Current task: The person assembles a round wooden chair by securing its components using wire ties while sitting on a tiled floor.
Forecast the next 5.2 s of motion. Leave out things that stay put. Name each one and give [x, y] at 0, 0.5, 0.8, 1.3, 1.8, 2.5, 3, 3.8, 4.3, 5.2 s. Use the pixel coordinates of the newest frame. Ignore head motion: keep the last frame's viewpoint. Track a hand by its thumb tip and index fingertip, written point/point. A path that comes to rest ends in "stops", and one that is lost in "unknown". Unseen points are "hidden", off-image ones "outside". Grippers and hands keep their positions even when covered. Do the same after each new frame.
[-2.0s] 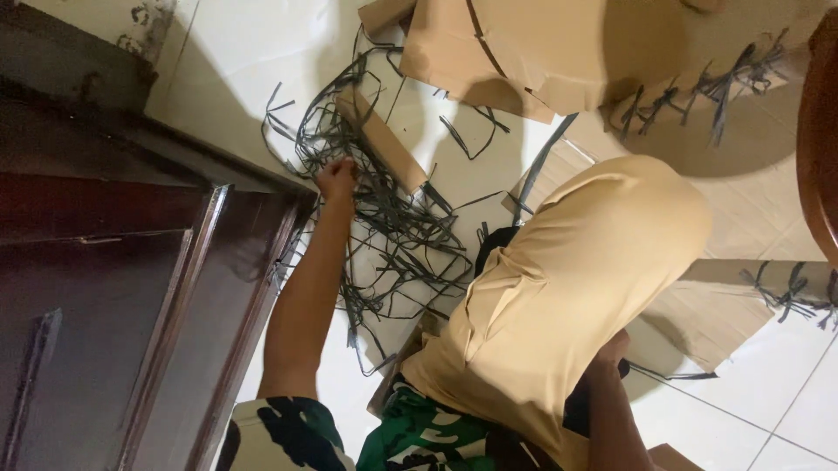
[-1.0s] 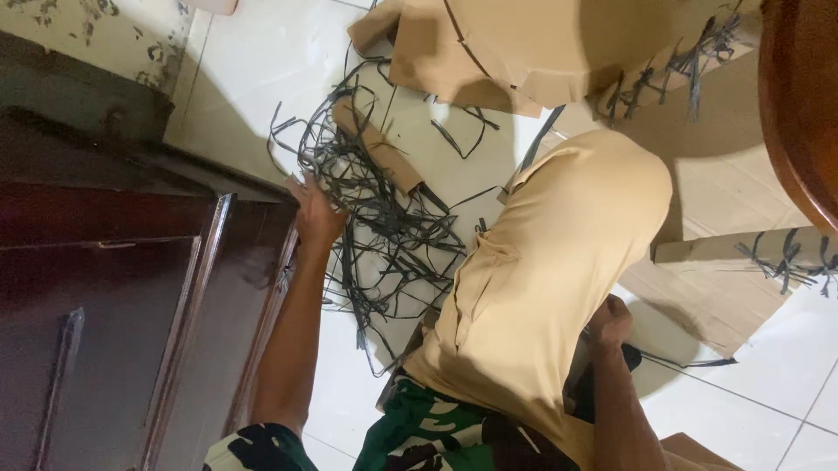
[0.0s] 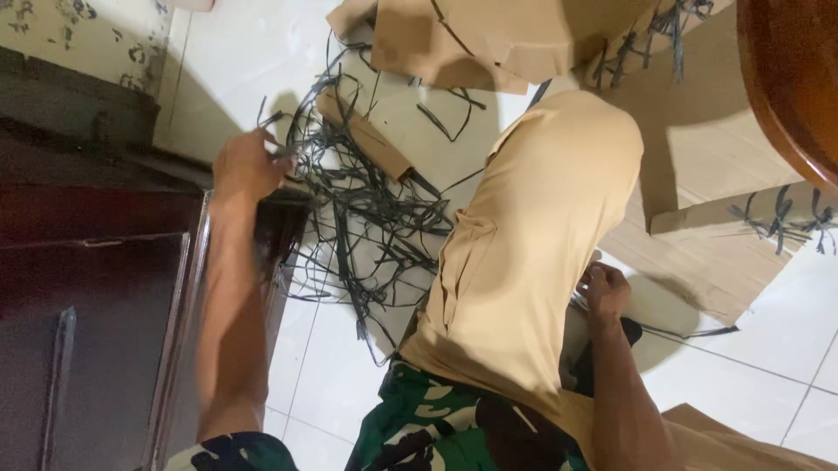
black plastic tie strip: [285, 150] [360, 17] outside [551, 179] [707, 256] [722, 216] [690, 209] [679, 235] [658, 248] [663, 225]
left hand: [289, 153]/[273, 133] [352, 46]/[358, 10] [797, 195]/outside [537, 7]/outside [668, 273]/[709, 231] [651, 197]/[656, 196] [656, 191]/[655, 193] [668, 235]/[661, 239] [651, 266]/[641, 270] [649, 203]/[653, 207]
right hand: [597, 270]/[596, 267] [619, 245]/[615, 240] [670, 272]/[684, 236] [593, 245]/[584, 247] [699, 249]/[663, 240] [738, 247]/[741, 234] [717, 225]/[713, 214] [693, 235]/[685, 236] [681, 227]/[676, 227] [681, 234]/[673, 232]

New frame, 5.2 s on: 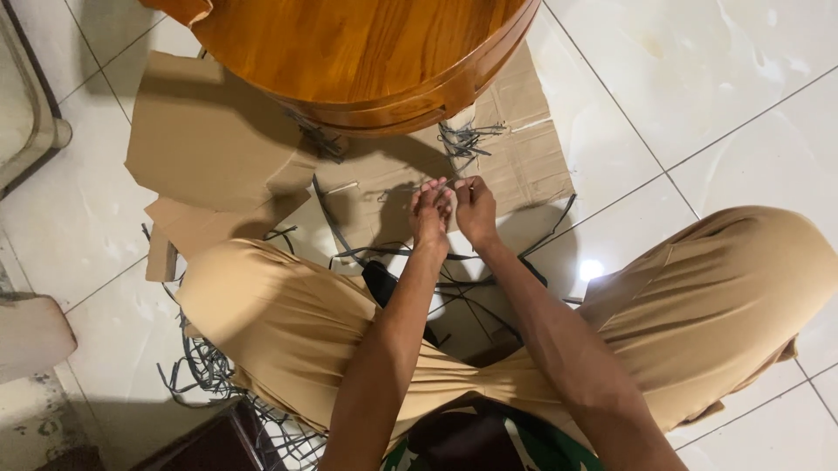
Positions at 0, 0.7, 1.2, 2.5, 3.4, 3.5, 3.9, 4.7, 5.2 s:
black plastic tie strip: [448, 187] [448, 197] [460, 193] [473, 178] [440, 185] [441, 187] [461, 185] [479, 180] [479, 185]
left hand: [427, 183]/[433, 182] [432, 178]/[437, 178] [435, 173]/[438, 172] [441, 204]/[427, 182] [421, 182]/[429, 179] [422, 182]/[431, 179] [405, 175]/[418, 168] [416, 181]/[402, 171] [394, 166]/[384, 162]
right hand: [460, 183]/[457, 185] [456, 210]/[450, 211] [482, 221]/[478, 223] [502, 136]/[504, 139] [444, 205]/[443, 198] [448, 204]/[446, 198] [488, 192]/[478, 192] [540, 173]/[528, 168] [520, 183]/[513, 185]

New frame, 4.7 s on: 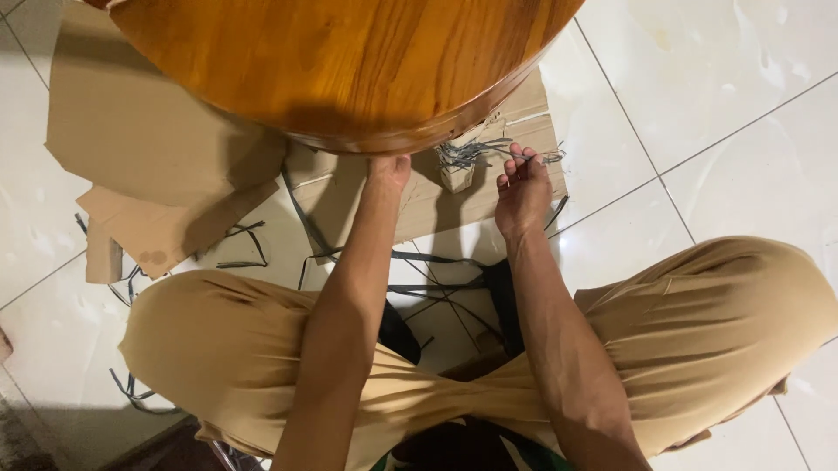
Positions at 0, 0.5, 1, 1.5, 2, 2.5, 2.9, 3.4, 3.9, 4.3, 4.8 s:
black plastic tie strip: [474, 160] [474, 165] [435, 184] [434, 176] [438, 177] [441, 179] [442, 183] [456, 176] stops
left hand: [404, 156]/[389, 145] [380, 139]/[370, 134] [417, 174]/[414, 171] [439, 181]/[449, 188] [427, 181]/[427, 175] [427, 189]/[423, 184] [439, 194]/[434, 196] [448, 182]/[458, 166] [446, 176]/[442, 170] [445, 174]/[446, 176] [459, 170]/[457, 170]
right hand: [543, 159]/[531, 153] [521, 168]/[514, 171] [436, 189]/[432, 197] [442, 186]/[433, 185] [458, 181]/[443, 170] [448, 177]/[445, 181] [445, 184]/[435, 180] [454, 182]/[446, 183] [450, 181]/[454, 182] stops

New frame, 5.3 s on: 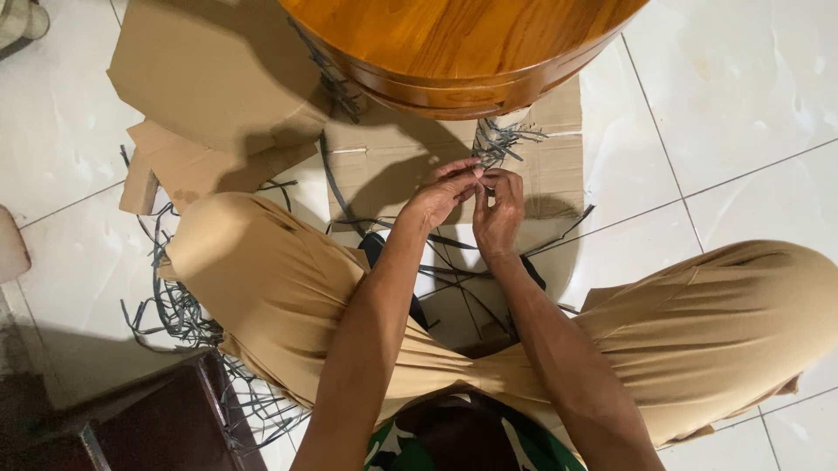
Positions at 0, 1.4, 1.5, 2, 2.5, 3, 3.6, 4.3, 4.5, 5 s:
left hand: [483, 173]/[479, 162] [420, 140]/[428, 144] [418, 140]/[427, 146] [425, 146]/[403, 132] [470, 165]/[471, 162] [465, 170]/[467, 170] [476, 169]/[472, 172] stops
right hand: [475, 178]/[479, 183] [511, 175]/[510, 180] [513, 175]/[514, 180] [514, 171]/[517, 173] [511, 174]/[510, 173] [493, 177]/[488, 180] [473, 187]/[468, 191] [474, 186]/[470, 187] [478, 182]/[480, 185] [481, 180]/[478, 182]

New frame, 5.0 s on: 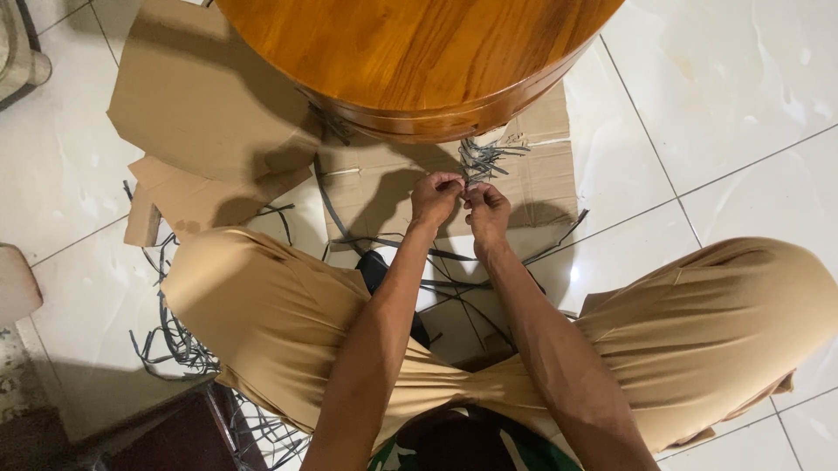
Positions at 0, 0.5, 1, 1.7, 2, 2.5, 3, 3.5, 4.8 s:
left hand: [464, 183]/[462, 178] [463, 186]/[463, 180] [461, 187]/[462, 181] [454, 175]/[452, 174] [451, 176]/[450, 167] [450, 231]/[438, 216] [271, 329]/[277, 320] [244, 347]/[227, 336] [31, 392]/outside
right hand: [470, 189]/[467, 191] [473, 181]/[468, 189] [471, 180]/[468, 187] [492, 181]/[490, 186] [512, 180]/[506, 179] [490, 219]/[491, 216] [506, 245]/[513, 244] [505, 264]/[512, 258] [435, 218]/[439, 226]

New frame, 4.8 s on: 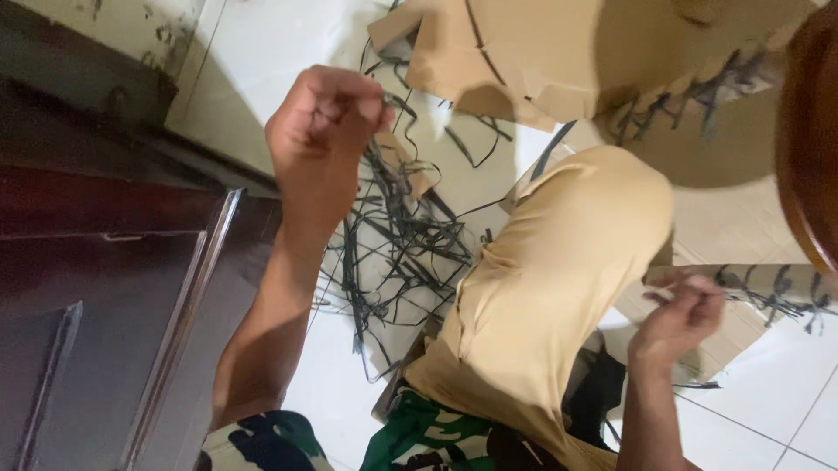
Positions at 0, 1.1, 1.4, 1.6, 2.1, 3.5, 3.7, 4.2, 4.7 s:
black plastic tie strip: [397, 120] [643, 234] [570, 237] [575, 234] [674, 269] [658, 260] [634, 261] stops
left hand: [371, 106]/[370, 91] [622, 237]/[630, 143] [502, 216]/[495, 208] [454, 205]/[454, 219] [562, 247]/[567, 199] [653, 233]/[645, 237] [630, 241]/[621, 241] [633, 251]/[621, 248] [612, 244]/[600, 241]
right hand: [688, 276]/[681, 284] [600, 240]/[586, 239] [696, 230]/[657, 229] [744, 246]/[709, 243] [787, 299]/[759, 288] [679, 296]/[679, 286] [639, 278]/[647, 265] [649, 286]/[652, 277] [651, 289]/[666, 263]

